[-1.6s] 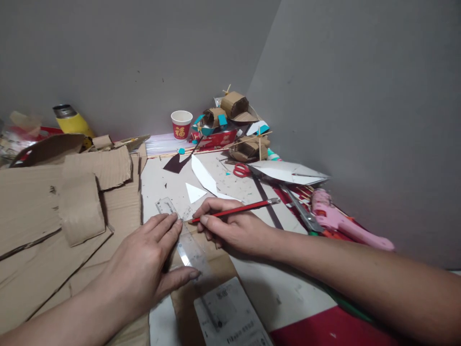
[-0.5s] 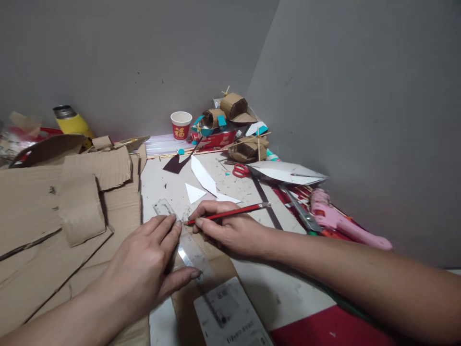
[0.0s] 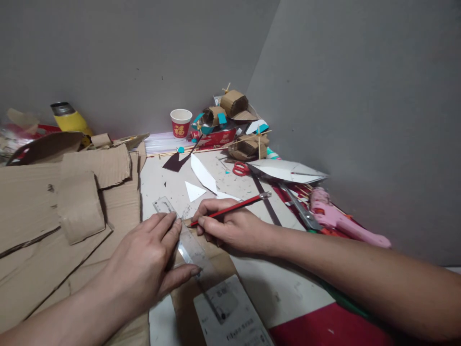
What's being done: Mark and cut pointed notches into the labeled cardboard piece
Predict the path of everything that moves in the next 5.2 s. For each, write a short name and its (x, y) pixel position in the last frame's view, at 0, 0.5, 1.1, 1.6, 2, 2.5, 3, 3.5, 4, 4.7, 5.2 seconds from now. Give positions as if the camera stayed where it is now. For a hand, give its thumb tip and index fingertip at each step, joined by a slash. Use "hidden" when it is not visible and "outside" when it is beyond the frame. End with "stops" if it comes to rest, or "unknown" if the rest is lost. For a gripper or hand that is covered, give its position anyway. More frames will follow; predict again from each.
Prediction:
red pencil: (229, 209) (230, 207) (229, 209) (228, 208) (238, 197) (241, 195) (244, 195) (250, 192) (260, 194) (277, 171) (280, 168)
clear plastic ruler: (191, 258) (190, 255) (191, 254) (192, 255) (193, 254) (192, 258) (188, 255) (174, 239) (179, 235) (179, 210) (173, 231)
left hand: (192, 263)/(184, 223) (193, 264)/(183, 224) (194, 263)/(182, 222) (192, 263)/(182, 222) (182, 265)/(185, 222) (179, 265)/(181, 235) (178, 258)/(169, 236) (175, 244)/(164, 236) (177, 236)/(167, 237) (156, 195)/(161, 193) (174, 232)/(161, 254)
right hand: (201, 223)/(199, 230) (206, 227)/(205, 233) (211, 238)/(209, 245) (212, 239)/(212, 244) (204, 212)/(202, 214) (204, 205)/(202, 209) (201, 199)/(198, 206) (209, 189)/(203, 195) (221, 172)/(211, 177) (226, 166)/(229, 163) (227, 171)/(220, 173)

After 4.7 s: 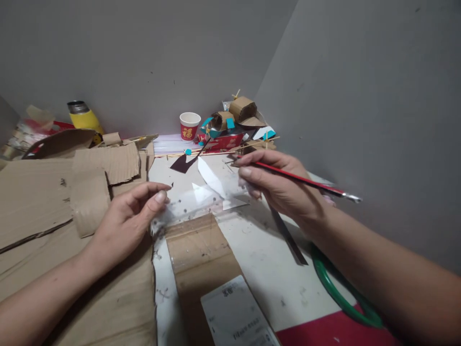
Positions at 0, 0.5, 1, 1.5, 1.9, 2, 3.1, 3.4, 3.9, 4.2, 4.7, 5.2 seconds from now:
red pencil: (290, 176) (293, 172) (289, 175) (279, 184) (282, 182) (281, 182) (266, 185) (266, 185) (261, 187) stops
clear plastic ruler: (189, 209) (185, 229) (163, 225) (170, 227) (167, 227) (168, 225) (172, 235) (172, 239) (170, 243) (161, 244) (174, 258) (174, 265)
left hand: (169, 193)/(171, 192) (186, 230)/(172, 251) (174, 212)/(173, 190) (177, 221)/(172, 189) (173, 220)/(172, 192) (171, 219)/(172, 191) (174, 225)/(175, 200) (174, 228)/(174, 202) (172, 226)/(171, 198) (166, 221)/(167, 191) (178, 242)/(176, 205) (181, 249)/(177, 211)
right hand: (238, 169)/(240, 165) (240, 173)/(231, 175) (248, 163)/(231, 171) (242, 172)/(222, 183) (245, 171)/(224, 188) (244, 172)/(224, 188) (228, 186)/(220, 187) (227, 188)/(219, 187) (225, 188)/(217, 190) stops

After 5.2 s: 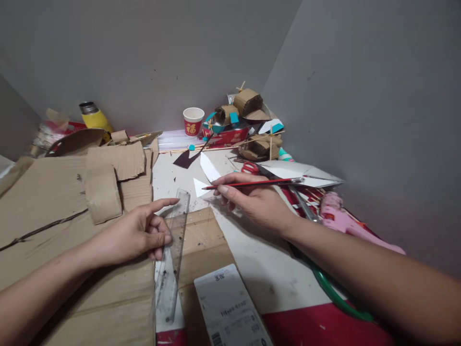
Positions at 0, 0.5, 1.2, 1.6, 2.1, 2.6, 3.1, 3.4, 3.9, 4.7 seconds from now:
left hand: (178, 236)/(178, 204) (177, 237)/(178, 202) (186, 258)/(198, 220) (188, 258)/(186, 215) (193, 256)/(187, 213) (178, 237)/(185, 210) (179, 254)/(187, 209) (182, 255)/(188, 209) (177, 240)/(188, 210) (177, 239)/(187, 209)
right hand: (219, 186)/(212, 188) (219, 188)/(212, 189) (218, 188)/(211, 190) (218, 190)/(210, 192) (215, 194)/(208, 196) stops

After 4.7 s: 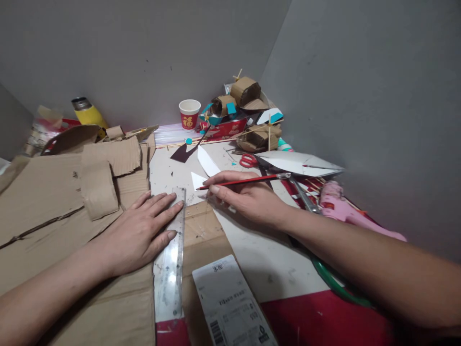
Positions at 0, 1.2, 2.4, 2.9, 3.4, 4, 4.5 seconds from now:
red pencil: (244, 181) (241, 196) (224, 201) (223, 202) (223, 202) (224, 205) (226, 213)
right hand: (211, 188)/(204, 189) (205, 203)/(200, 204) (191, 206)/(197, 210) (192, 207)/(197, 210) (192, 207)/(198, 212) (192, 214)/(200, 217) (193, 225)/(200, 229)

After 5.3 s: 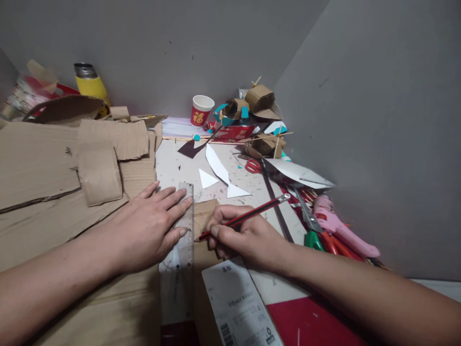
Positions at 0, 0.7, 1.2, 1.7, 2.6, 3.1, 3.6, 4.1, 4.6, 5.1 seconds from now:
red pencil: (243, 217) (243, 203) (243, 197) (257, 195) (276, 199) (252, 239) (276, 218) (267, 223) (268, 215) (262, 224)
clear plastic ruler: (181, 246) (181, 246) (181, 246) (180, 248) (158, 205) (186, 203) (214, 210) (228, 227) (234, 222) (230, 234)
right hand: (203, 232)/(213, 236) (205, 206)/(211, 211) (206, 198)/(208, 205) (216, 193)/(216, 200) (236, 178)/(220, 183) (208, 248)/(197, 218) (224, 218)/(211, 210) (220, 223)/(210, 212) (225, 211)/(218, 206) (221, 223)/(220, 222)

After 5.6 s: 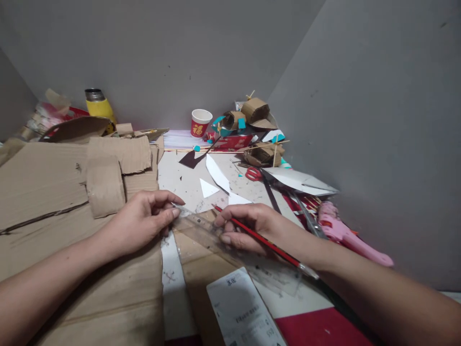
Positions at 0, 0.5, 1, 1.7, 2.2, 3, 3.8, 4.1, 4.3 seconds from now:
red pencil: (263, 241) (264, 241) (249, 255) (232, 228) (229, 226) (219, 224) (216, 220) stops
clear plastic ruler: (232, 246) (230, 244) (216, 263) (220, 281) (230, 286) (230, 283) (229, 284) (228, 279) (227, 280)
cardboard piece with white shipping label: (225, 281) (225, 281) (225, 281) (222, 294) (247, 302) (250, 291) stops
left hand: (183, 209)/(186, 208) (201, 299)/(202, 313) (202, 282)/(201, 249) (207, 295)/(207, 260) (205, 301)/(213, 264) (214, 315)/(209, 269) (216, 328)/(207, 274) (203, 318)/(205, 267) (205, 320)/(205, 268)
right hand: (217, 238)/(217, 236) (219, 231)/(219, 230) (214, 239)/(211, 240) (210, 214)/(206, 215) (206, 222)/(202, 216) (199, 217)/(197, 215) (199, 216)/(195, 210) stops

